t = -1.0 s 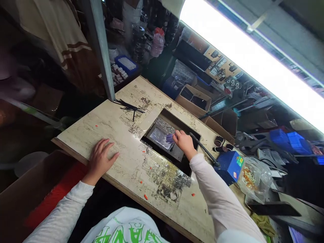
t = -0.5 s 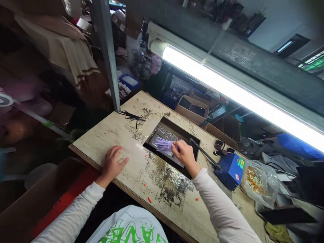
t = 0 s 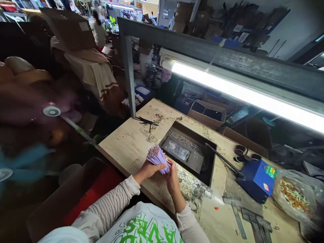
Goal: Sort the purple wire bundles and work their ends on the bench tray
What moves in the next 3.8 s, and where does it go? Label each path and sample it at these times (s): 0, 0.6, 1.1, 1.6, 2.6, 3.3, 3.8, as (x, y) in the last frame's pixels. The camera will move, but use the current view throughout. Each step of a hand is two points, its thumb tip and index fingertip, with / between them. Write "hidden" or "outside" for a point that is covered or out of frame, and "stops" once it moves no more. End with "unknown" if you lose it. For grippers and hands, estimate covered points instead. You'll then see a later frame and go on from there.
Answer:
purple wire bundle: (158, 159) (156, 159) (168, 167) (168, 167) (157, 157) (165, 164) (166, 164)
left hand: (167, 165)/(166, 155) (161, 169)/(161, 157) (172, 181)/(174, 170) (171, 182)/(171, 170) (160, 170)/(162, 157) (172, 176)/(172, 170) (173, 177)/(168, 174)
right hand: (173, 164)/(168, 161) (162, 172)/(165, 165) (160, 181)/(156, 173) unknown

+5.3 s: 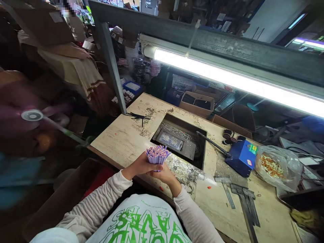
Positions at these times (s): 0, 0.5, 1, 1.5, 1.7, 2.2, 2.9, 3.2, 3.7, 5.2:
purple wire bundle: (157, 156) (151, 152) (148, 153) (145, 151) (147, 153) (151, 156) (149, 155) (150, 156) (143, 158) (147, 155)
T-shaped metal scraper: (226, 189) (226, 189) (226, 189) (226, 189) (226, 189) (226, 184) (245, 172) (207, 142) (170, 133) (214, 164)
left hand: (164, 168)/(164, 159) (158, 158)/(158, 152) (154, 159)/(154, 153) (153, 157)/(152, 154) (154, 160)/(155, 156) (156, 161)/(159, 158) (157, 161)/(156, 157) (158, 161)/(157, 158) (151, 161)/(150, 158) (156, 161)/(156, 157)
right hand: (148, 172)/(148, 165) (147, 166)/(150, 155) (163, 165)/(163, 161) (217, 181)/(221, 181) (232, 197)/(247, 205) (231, 199)/(233, 204) (238, 186)/(235, 188) (207, 153)/(204, 152) (173, 133)/(172, 135) (224, 175)/(225, 172)

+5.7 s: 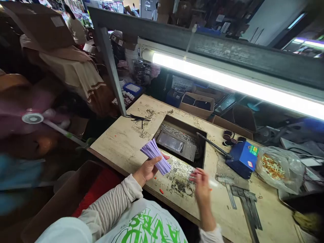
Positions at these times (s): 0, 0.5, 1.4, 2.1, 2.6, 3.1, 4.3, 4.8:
purple wire bundle: (156, 157) (158, 155) (170, 140) (169, 138) (169, 138) (173, 136) (151, 152) (149, 151)
left hand: (162, 158)/(164, 157) (164, 155)/(167, 154) (134, 152)/(132, 147) (133, 152)/(132, 147) (133, 152)/(132, 148) (133, 152)/(132, 148) (159, 159)/(159, 152) (155, 161)/(154, 152)
right hand: (200, 176)/(198, 171) (174, 161)/(169, 159) (174, 135)/(176, 135) (172, 134)/(174, 133) (171, 133)/(174, 133) (175, 132)/(177, 133) (165, 155)/(161, 155) (157, 166)/(161, 157)

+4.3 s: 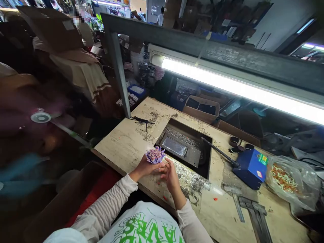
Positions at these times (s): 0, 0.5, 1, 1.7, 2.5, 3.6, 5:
purple wire bundle: (155, 157) (153, 155) (164, 168) (170, 170) (167, 171) (167, 164) (176, 177)
left hand: (164, 164)/(163, 156) (159, 166)/(158, 156) (173, 180)/(175, 172) (179, 180)/(177, 173) (176, 176)/(177, 169) (175, 174)/(173, 167) (182, 189)/(182, 178)
right hand: (170, 160)/(165, 159) (161, 170)/(165, 161) (159, 182)/(155, 170) (158, 182)/(157, 173) (166, 187)/(158, 184) (158, 180)/(157, 173) unknown

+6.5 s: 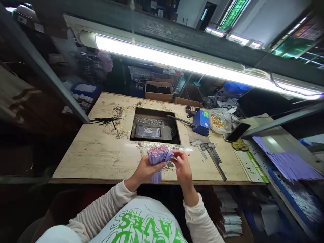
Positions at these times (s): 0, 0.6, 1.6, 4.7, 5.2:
purple wire bundle: (159, 161) (171, 160) (163, 162) hidden hidden
left hand: (167, 163)/(167, 157) (179, 163)/(176, 154) (177, 164)/(173, 160) unknown
right hand: (176, 157)/(172, 152) (166, 176)/(163, 166) (161, 180)/(157, 170) (279, 165)/(290, 162) (285, 171)/(286, 164)

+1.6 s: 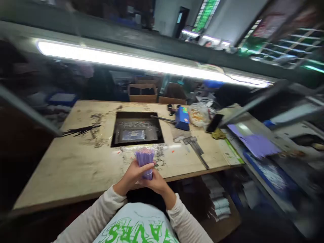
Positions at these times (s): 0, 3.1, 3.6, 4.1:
purple wire bundle: hidden (259, 145) (259, 149) (250, 150)
right hand: (143, 182)/(142, 172) (258, 152)/(268, 147) (264, 156)/(264, 150) (244, 151)/(244, 148)

